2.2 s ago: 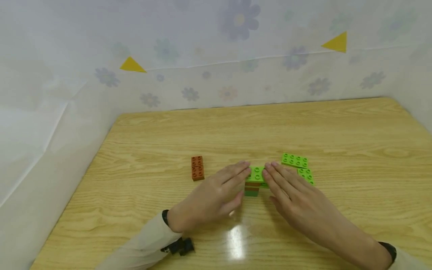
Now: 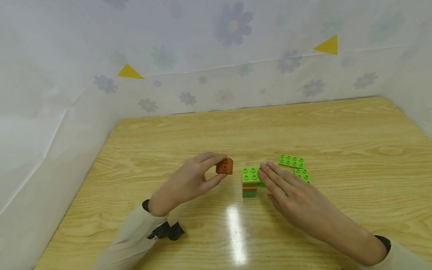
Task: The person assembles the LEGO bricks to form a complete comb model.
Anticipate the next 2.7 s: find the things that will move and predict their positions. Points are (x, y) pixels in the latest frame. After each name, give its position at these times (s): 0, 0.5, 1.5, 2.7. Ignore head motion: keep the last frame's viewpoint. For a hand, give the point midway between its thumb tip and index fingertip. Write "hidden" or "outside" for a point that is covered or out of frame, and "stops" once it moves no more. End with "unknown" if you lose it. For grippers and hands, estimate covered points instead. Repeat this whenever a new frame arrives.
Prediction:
brown 2x2 brick: (225, 166) (241, 169) (249, 171) (252, 171)
left hand: (228, 167) (245, 170) (252, 174) (249, 179)

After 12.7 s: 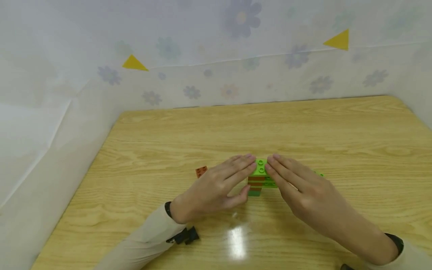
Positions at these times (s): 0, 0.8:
left hand: (255, 177) (232, 165)

